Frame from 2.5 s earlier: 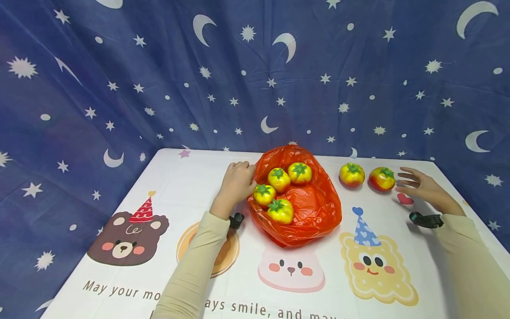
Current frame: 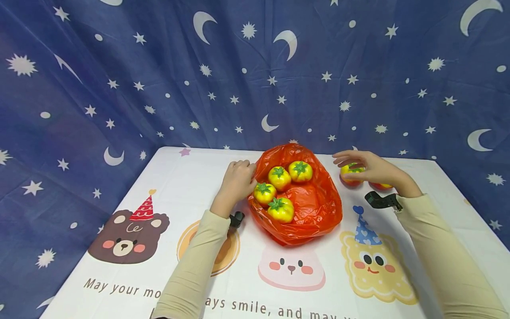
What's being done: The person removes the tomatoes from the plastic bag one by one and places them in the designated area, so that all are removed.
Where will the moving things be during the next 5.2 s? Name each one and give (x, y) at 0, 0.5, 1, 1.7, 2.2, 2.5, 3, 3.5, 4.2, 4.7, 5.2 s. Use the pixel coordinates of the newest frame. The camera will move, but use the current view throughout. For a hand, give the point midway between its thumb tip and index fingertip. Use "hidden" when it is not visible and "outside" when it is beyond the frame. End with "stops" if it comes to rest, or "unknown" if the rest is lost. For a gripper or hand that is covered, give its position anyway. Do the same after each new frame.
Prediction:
right hand: (336, 168) (315, 175) (305, 178) (294, 184) (289, 189) (286, 193) (284, 201) (283, 203) (285, 206) (286, 205) (291, 201)

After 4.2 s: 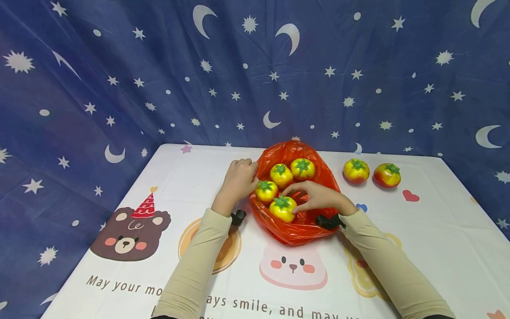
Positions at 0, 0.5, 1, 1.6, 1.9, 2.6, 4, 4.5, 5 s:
right hand: (287, 205) (288, 203) (293, 200) (293, 201) (292, 200) (291, 195) (282, 207) stops

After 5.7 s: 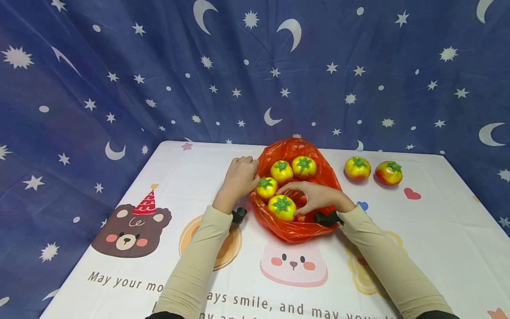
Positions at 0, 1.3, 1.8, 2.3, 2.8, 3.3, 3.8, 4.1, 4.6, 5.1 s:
yellow-red tomato: (282, 207) (285, 205) (287, 204) (284, 206) (284, 206) (287, 203) (292, 198) (294, 196) (299, 191) (307, 185)
right hand: (284, 205) (286, 203) (289, 200) (286, 204) (286, 203) (289, 200) (294, 195) (297, 193) (303, 188) (309, 182)

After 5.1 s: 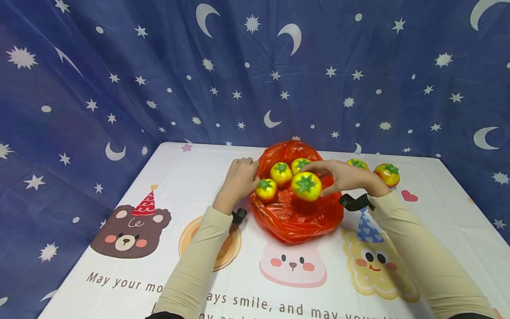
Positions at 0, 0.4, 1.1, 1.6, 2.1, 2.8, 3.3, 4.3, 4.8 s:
yellow-red tomato: (306, 186) (314, 182) (331, 175) (344, 172) (359, 170) (380, 169) (397, 167) (423, 168) (425, 172)
right hand: (309, 183) (316, 181) (333, 175) (346, 172) (362, 170) (383, 169) (401, 167) (426, 168) (429, 171)

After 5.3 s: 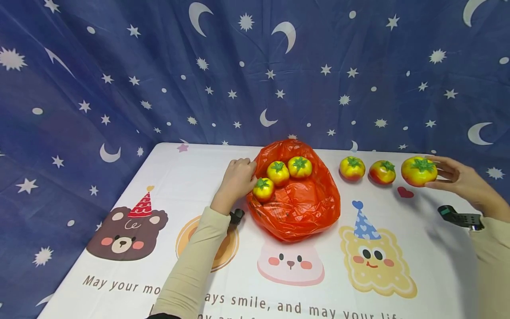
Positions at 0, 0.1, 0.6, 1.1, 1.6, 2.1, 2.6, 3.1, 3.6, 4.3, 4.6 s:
yellow-red tomato: (419, 171) (419, 172) (418, 176) (416, 180) (414, 181) stops
right hand: (421, 169) (421, 170) (419, 174) (419, 178) (417, 179) (416, 180) (417, 181) (418, 181) (418, 181) (420, 181) (423, 181)

